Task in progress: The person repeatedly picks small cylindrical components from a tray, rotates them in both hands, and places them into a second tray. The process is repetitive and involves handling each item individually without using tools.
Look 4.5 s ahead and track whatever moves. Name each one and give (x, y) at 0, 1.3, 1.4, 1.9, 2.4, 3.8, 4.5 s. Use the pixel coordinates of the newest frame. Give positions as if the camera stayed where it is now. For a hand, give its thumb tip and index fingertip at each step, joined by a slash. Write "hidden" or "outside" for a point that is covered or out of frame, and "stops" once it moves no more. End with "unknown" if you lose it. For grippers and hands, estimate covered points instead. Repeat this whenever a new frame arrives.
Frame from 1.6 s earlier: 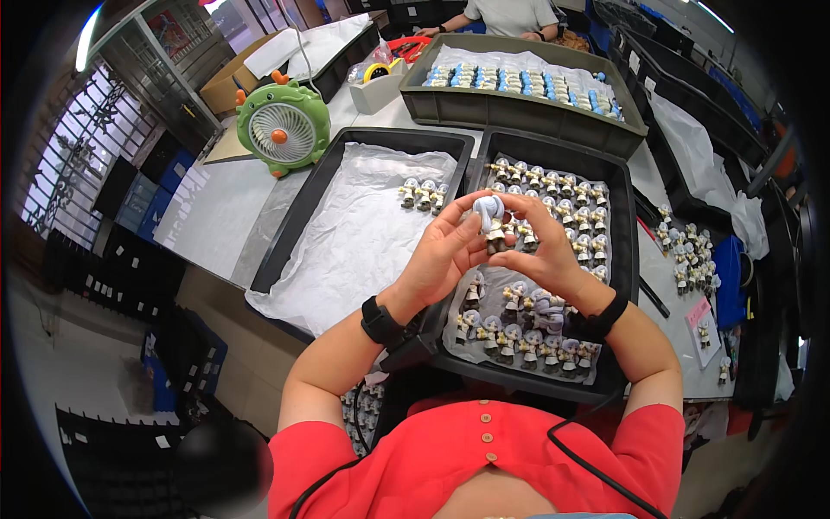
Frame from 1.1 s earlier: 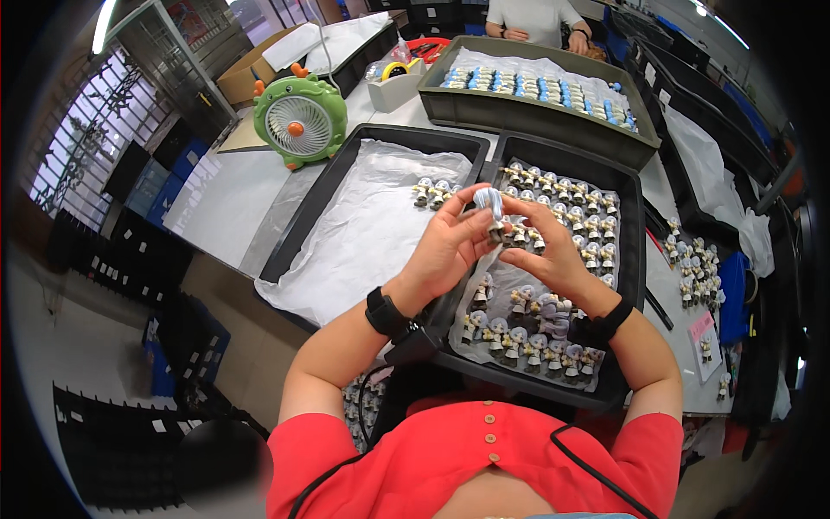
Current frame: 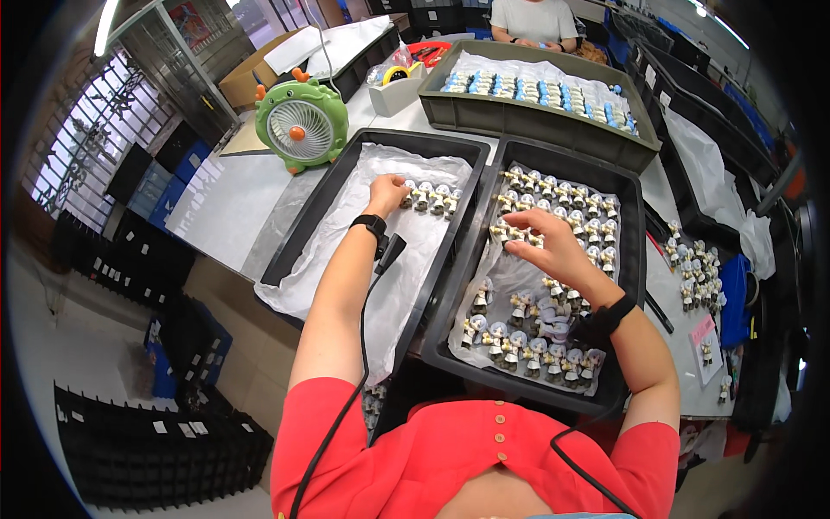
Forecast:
small white figurine with lavender hair: (520, 308) (514, 229) (508, 231) (503, 232) (505, 237) (500, 244) (496, 239)
left hand: (408, 190)/(403, 184) (509, 247)/(503, 205) (508, 252)/(502, 205) (507, 254)/(500, 210) (501, 245)/(500, 211) (490, 238)/(509, 214) (483, 227)/(502, 206)
right hand: (511, 247)/(509, 221) (517, 263)/(521, 190) (512, 264)/(519, 192) (500, 268)/(520, 198) (502, 268)/(522, 195) (492, 283)/(516, 199) (495, 277)/(521, 195)

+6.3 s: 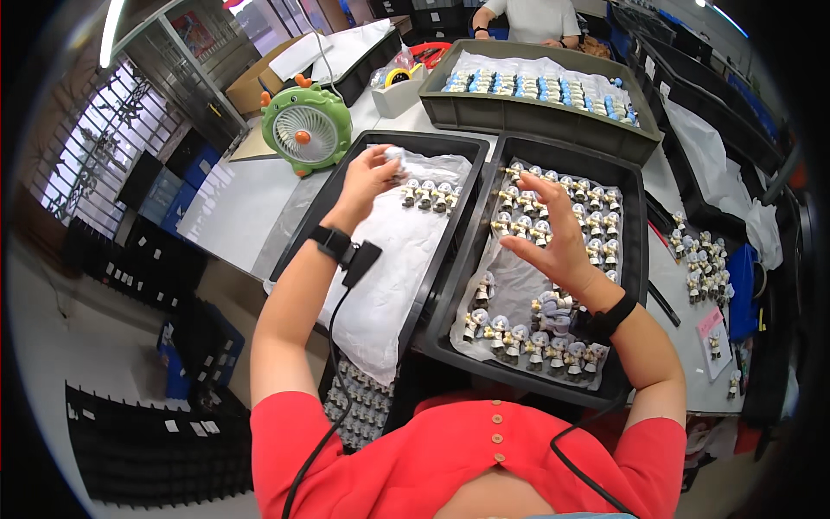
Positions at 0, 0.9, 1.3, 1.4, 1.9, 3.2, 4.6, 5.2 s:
small white figurine with lavender hair: (393, 165) (396, 192) stops
small white figurine with lavender hair: (545, 309) (545, 309) (545, 309) (545, 309) (545, 309) (507, 233) (507, 223) (506, 223)
left hand: (397, 159)/(394, 148) (400, 187)/(394, 181) (437, 171)/(438, 159) (465, 187)/(469, 171) (518, 243)/(525, 224) (492, 219)/(509, 207) (487, 215)/(502, 197) (488, 214)/(498, 198)
right hand: (506, 241)/(526, 177) (517, 222)/(519, 189) (540, 313)/(535, 281) (542, 320)/(533, 287) (533, 287)/(515, 254) (505, 276)/(506, 200) (504, 261)/(516, 182) (505, 262)/(517, 181)

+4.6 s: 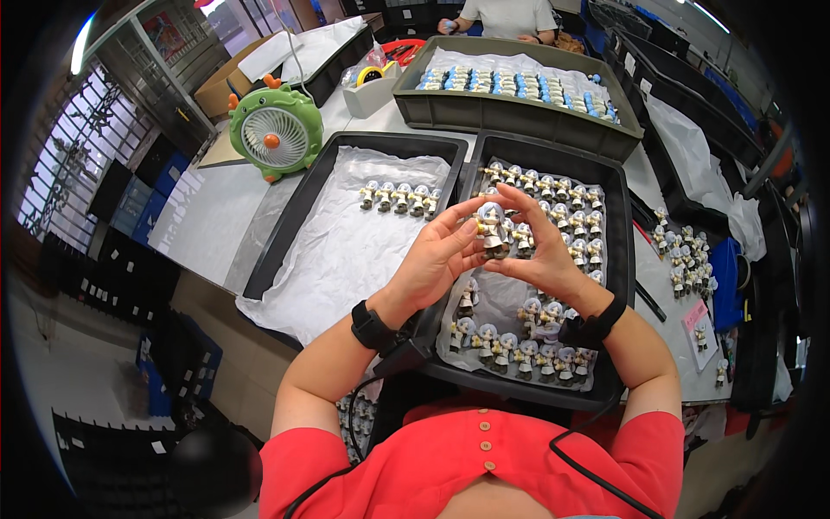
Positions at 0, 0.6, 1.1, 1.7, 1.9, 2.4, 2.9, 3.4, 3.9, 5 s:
small white figurine with lavender hair: (493, 230) (491, 229) (494, 229) (493, 234) (495, 242) (497, 239) (492, 233) (492, 235) (486, 232) (500, 251)
left hand: (471, 221)/(485, 200) (472, 220)/(481, 202) (474, 220)/(484, 204) (493, 239)/(501, 213) (506, 261)/(507, 216) (494, 246)/(513, 220) (479, 225)/(508, 220) (475, 221)/(509, 219) (470, 217)/(493, 217) (487, 235)/(511, 227)
right hand: (490, 269)/(501, 186) (490, 269)/(501, 183) (492, 267)/(509, 180) (491, 264)/(502, 193) (489, 265)/(496, 202) (484, 269)/(494, 210) (483, 275)/(494, 209) (482, 277)/(496, 207) (498, 250)/(502, 208) (645, 272)/(649, 270)

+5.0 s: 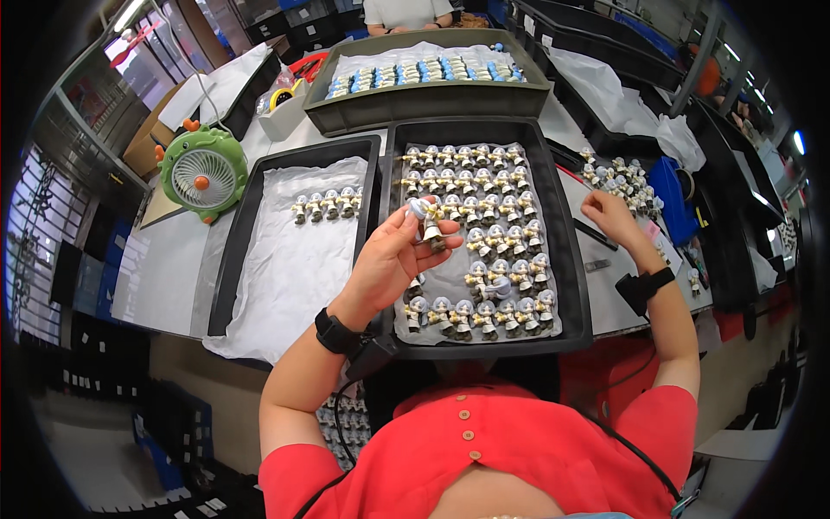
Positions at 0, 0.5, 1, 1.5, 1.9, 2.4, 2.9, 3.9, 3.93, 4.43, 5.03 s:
small white figurine with lavender hair: (427, 224) (410, 216) (382, 208) (389, 212) stops
black and red craft knife: (581, 186) (603, 166) (443, 194) (438, 218) stops
left hand: (409, 212)/(432, 200) (399, 201)/(418, 191) (366, 191)/(387, 184) (376, 198)/(393, 188) (377, 199)/(395, 188) (376, 199)/(396, 187) (377, 197)/(399, 187) stops
right hand: (584, 210)/(588, 207) (596, 160)/(588, 153) (438, 207)/(414, 174) (435, 225)/(409, 193) stops

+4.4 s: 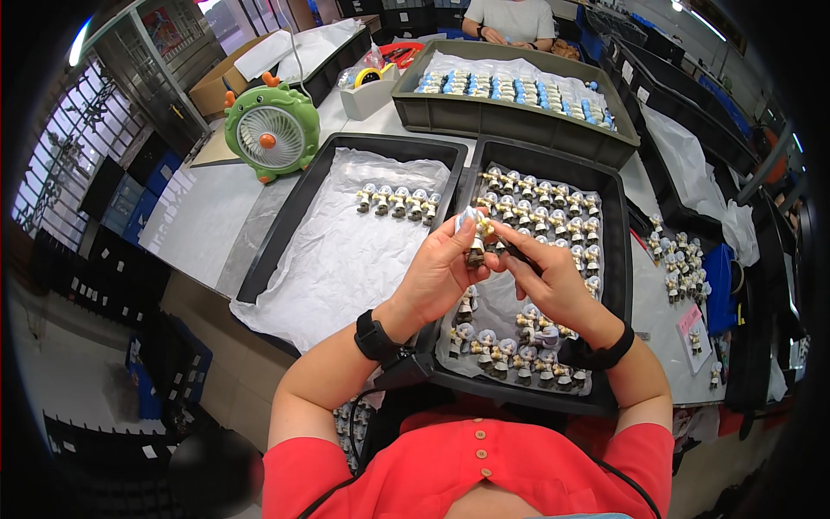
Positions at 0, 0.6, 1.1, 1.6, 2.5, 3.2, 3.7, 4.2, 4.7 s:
small white figurine with lavender hair: (473, 237) (473, 238) (491, 253) (494, 256) (477, 240) stops
black and red craft knife: (517, 253) (517, 254) (537, 246) (543, 258) (523, 255) stops
left hand: (464, 219)/(487, 213) (464, 219)/(489, 214) (490, 236)/(508, 227) (486, 236)/(510, 244) (465, 219)/(484, 212) (468, 219)/(476, 208) stops
right hand: (512, 262)/(493, 224) (512, 263)/(492, 225) (506, 250)/(513, 252) (520, 232)/(516, 247) (517, 263)/(503, 222) (516, 266)/(496, 228) stops

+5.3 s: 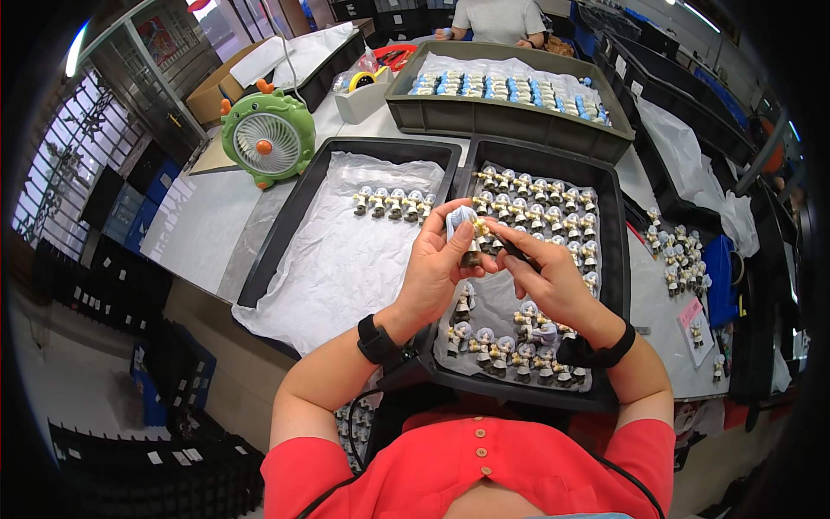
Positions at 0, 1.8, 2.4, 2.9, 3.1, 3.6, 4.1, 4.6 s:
small white figurine with lavender hair: (467, 236) (484, 253) (475, 245) (475, 241) (482, 243) (483, 242) (460, 240) (464, 242)
black and red craft knife: (514, 250) (534, 246) (545, 234) (651, 194) (643, 236) hidden hidden hidden
left hand: (464, 223)/(468, 205) (487, 239)/(499, 224) (460, 218)/(501, 219) (455, 212)/(500, 217) (458, 212)/(503, 217) (457, 210)/(496, 206) (429, 202)/(480, 231) (433, 207)/(490, 228)
right hand: (513, 264)/(489, 224) (508, 245)/(511, 245) (524, 221)/(524, 242) (636, 172)/(631, 187) (635, 246)/(639, 245) (615, 191)/(607, 176) (472, 274)/(473, 208) (464, 283)/(468, 213)

